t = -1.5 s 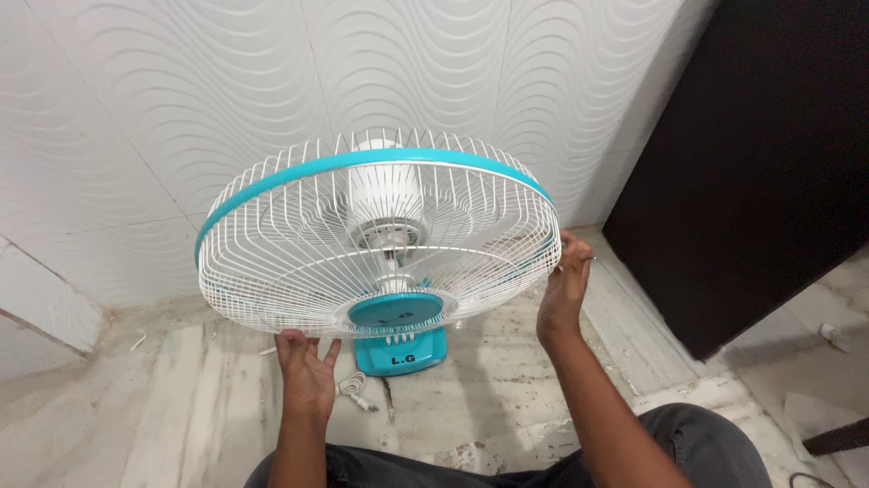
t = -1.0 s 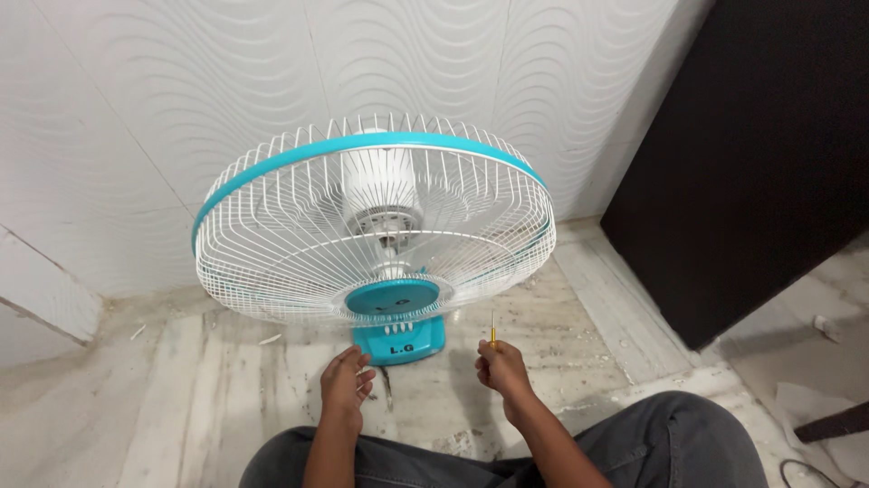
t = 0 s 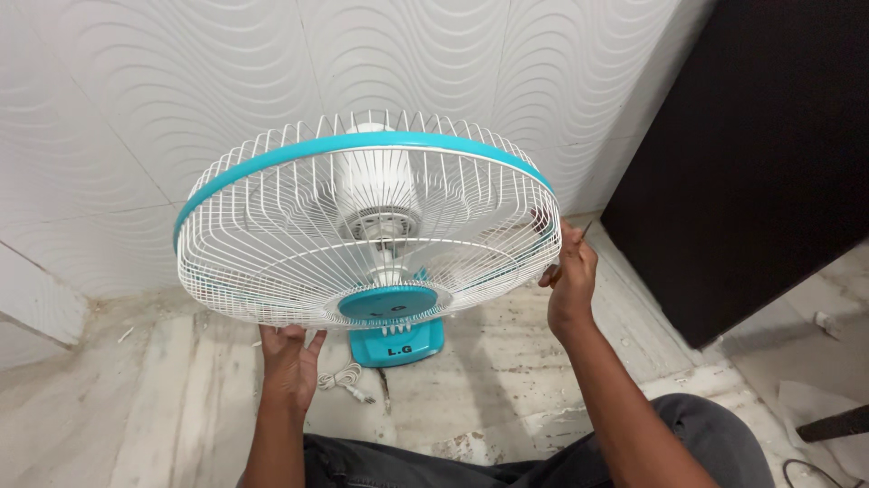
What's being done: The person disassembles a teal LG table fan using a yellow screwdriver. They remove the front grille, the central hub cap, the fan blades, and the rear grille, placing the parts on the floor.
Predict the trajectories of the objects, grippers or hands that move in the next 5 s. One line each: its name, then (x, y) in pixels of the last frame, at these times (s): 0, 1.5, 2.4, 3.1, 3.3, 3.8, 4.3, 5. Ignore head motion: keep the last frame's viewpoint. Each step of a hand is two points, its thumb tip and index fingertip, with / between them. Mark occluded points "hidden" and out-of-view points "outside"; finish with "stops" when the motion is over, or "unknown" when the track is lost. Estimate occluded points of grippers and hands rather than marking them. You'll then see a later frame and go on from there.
teal LG table fan: (376, 244) (367, 255) (417, 298) (422, 302) (423, 301) (425, 308) (425, 304) (421, 300)
yellow screwdriver: (578, 237) (576, 313) (565, 376) (564, 379) (563, 382) (564, 395) (565, 389) (569, 389)
white front grille with teal LG badge: (379, 268) (375, 248) (456, 277) (461, 282) (464, 281) (466, 290) (466, 284) (471, 273)
left hand: (308, 321)/(277, 299) (240, 299)/(205, 255) (377, 225)/(352, 209) (371, 237)/(345, 226) (362, 261)/(332, 252) (361, 300)/(349, 290) (281, 338)/(246, 323) (268, 312)/(227, 297)
right hand: (579, 227)/(542, 216) (546, 305)/(545, 267) (551, 344)/(533, 352) (549, 347)/(528, 362) (550, 347)/(533, 366) (551, 357)/(541, 385) (548, 351)/(543, 369) (541, 356)/(542, 371)

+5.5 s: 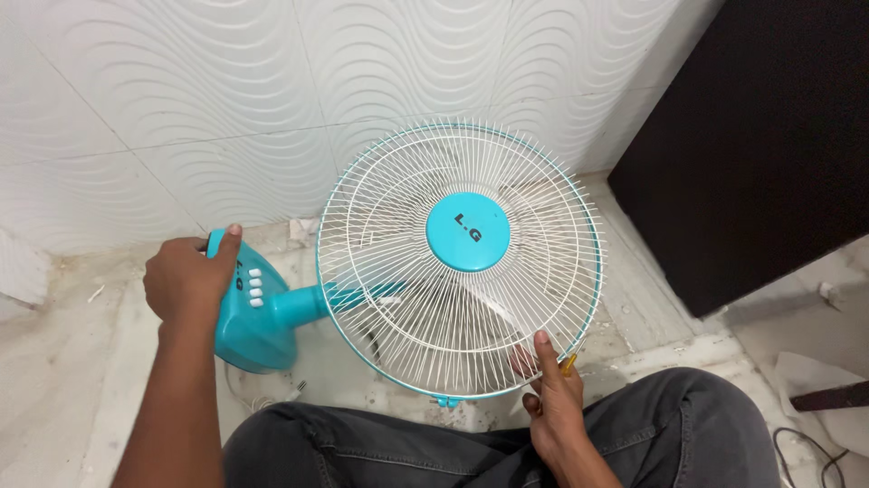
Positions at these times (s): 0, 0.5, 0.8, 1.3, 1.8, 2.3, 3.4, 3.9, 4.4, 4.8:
yellow screwdriver: (566, 363) (569, 367) (557, 399) (560, 397) (565, 386) (562, 398) (520, 391) stops
white front grille with teal LG badge: (466, 243) (468, 244) (469, 244) (469, 247) (462, 230) (460, 225) stops
left hand: (242, 232)/(213, 250) (276, 330)/(201, 303) (265, 337)/(202, 304) (342, 323)/(334, 317) (392, 342)/(377, 326) (422, 353)/(416, 336) (436, 351)/(413, 332) (440, 349)/(418, 332) stops
right hand: (541, 335)/(536, 348) (547, 338)/(549, 347) (575, 330)/(563, 338) (575, 329)/(559, 338) (576, 316)/(563, 331) (571, 367)/(560, 356) (529, 380)/(523, 392) (521, 385)/(515, 390) (522, 386)/(515, 390) (519, 395)/(516, 385)

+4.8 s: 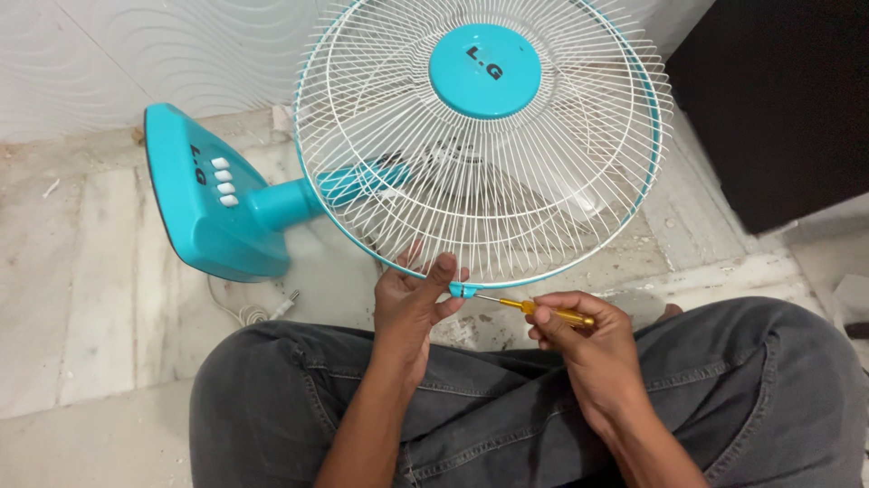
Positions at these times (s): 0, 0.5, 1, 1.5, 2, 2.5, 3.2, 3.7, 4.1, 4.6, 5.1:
yellow screwdriver: (538, 310) (536, 312) (535, 308) (536, 301) (537, 293) stops
right hand: (538, 312)/(534, 302) (533, 318)/(532, 307) (560, 295)/(568, 282) (560, 304)/(568, 277) (576, 301)/(584, 277) (583, 298)/(587, 275) (586, 297)/(583, 275) (585, 296)/(584, 274) (604, 291)/(590, 276) stops

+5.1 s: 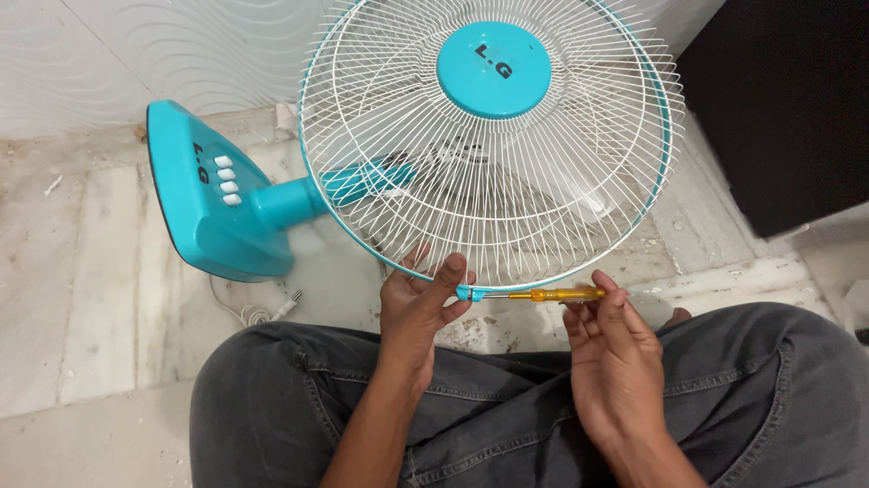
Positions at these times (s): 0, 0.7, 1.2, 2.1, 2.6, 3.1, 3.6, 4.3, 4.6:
right hand: (612, 296)/(592, 277) (613, 297)/(596, 286) (606, 297)/(590, 283) (595, 303)/(589, 282) (596, 302)/(592, 280) (596, 302)/(590, 280) (596, 301)/(592, 281) (603, 297)/(593, 282) (600, 304)/(598, 281)

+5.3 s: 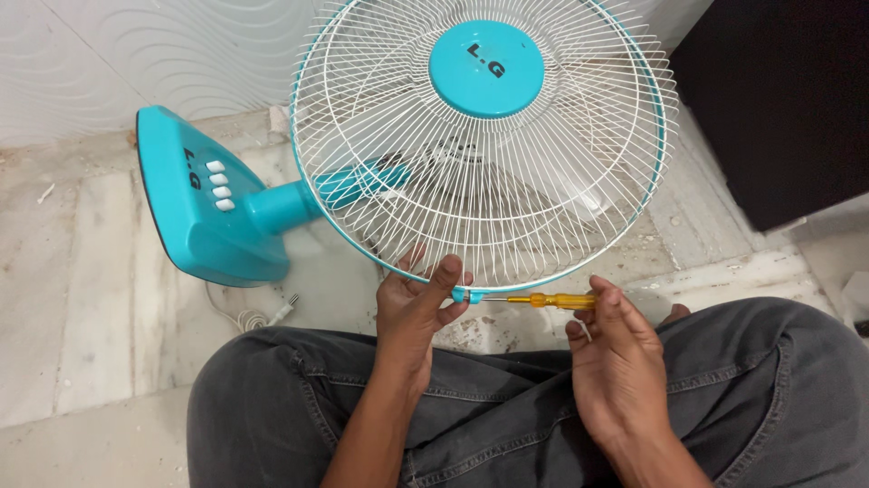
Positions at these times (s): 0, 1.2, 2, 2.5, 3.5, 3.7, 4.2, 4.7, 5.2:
right hand: (611, 293)/(592, 279) (597, 301)/(595, 276) (601, 295)/(590, 276) (606, 297)/(587, 280) (601, 298)/(590, 274) (606, 293)/(588, 273) (601, 296)/(587, 274) (594, 298)/(586, 276) (586, 300)/(575, 279)

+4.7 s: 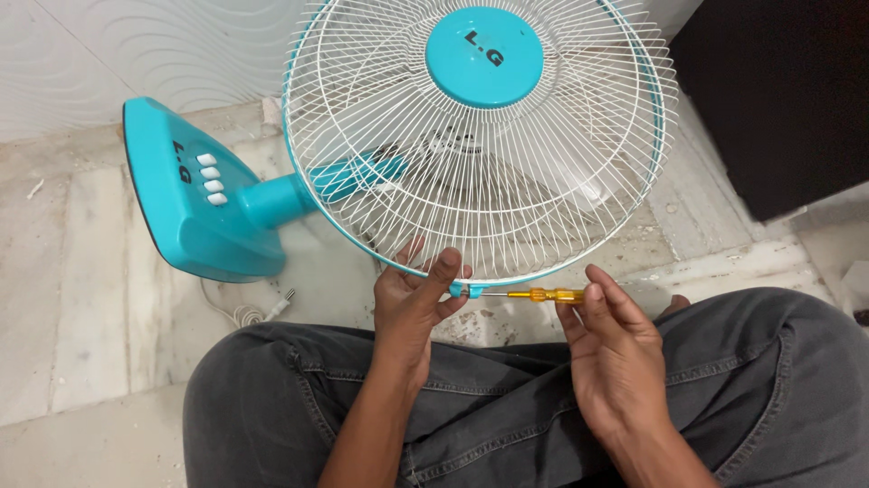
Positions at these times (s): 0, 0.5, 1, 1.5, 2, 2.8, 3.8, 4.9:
yellow screwdriver: (542, 294) (542, 301) (610, 314) (707, 181) (702, 165) (690, 174) (678, 164) (619, 144)
white front grille with teal LG badge: (483, 83) (485, 82) (482, 86) (477, 104) (482, 99) (485, 102) (487, 71) (399, 95)
left hand: (453, 254)/(420, 244) (455, 252)/(421, 244) (445, 252)/(405, 230) (290, 177)/(279, 176) (286, 158)/(309, 169) (298, 174)/(304, 178) (287, 131)/(275, 114) (148, 161)/(145, 142)
right hand: (594, 290)/(585, 268) (585, 292)/(574, 271) (663, 279)/(657, 258) (709, 85)/(690, 97) (680, 75)/(667, 119) (673, 76)/(656, 121) (687, 46)/(665, 54) (621, 73)/(596, 68)

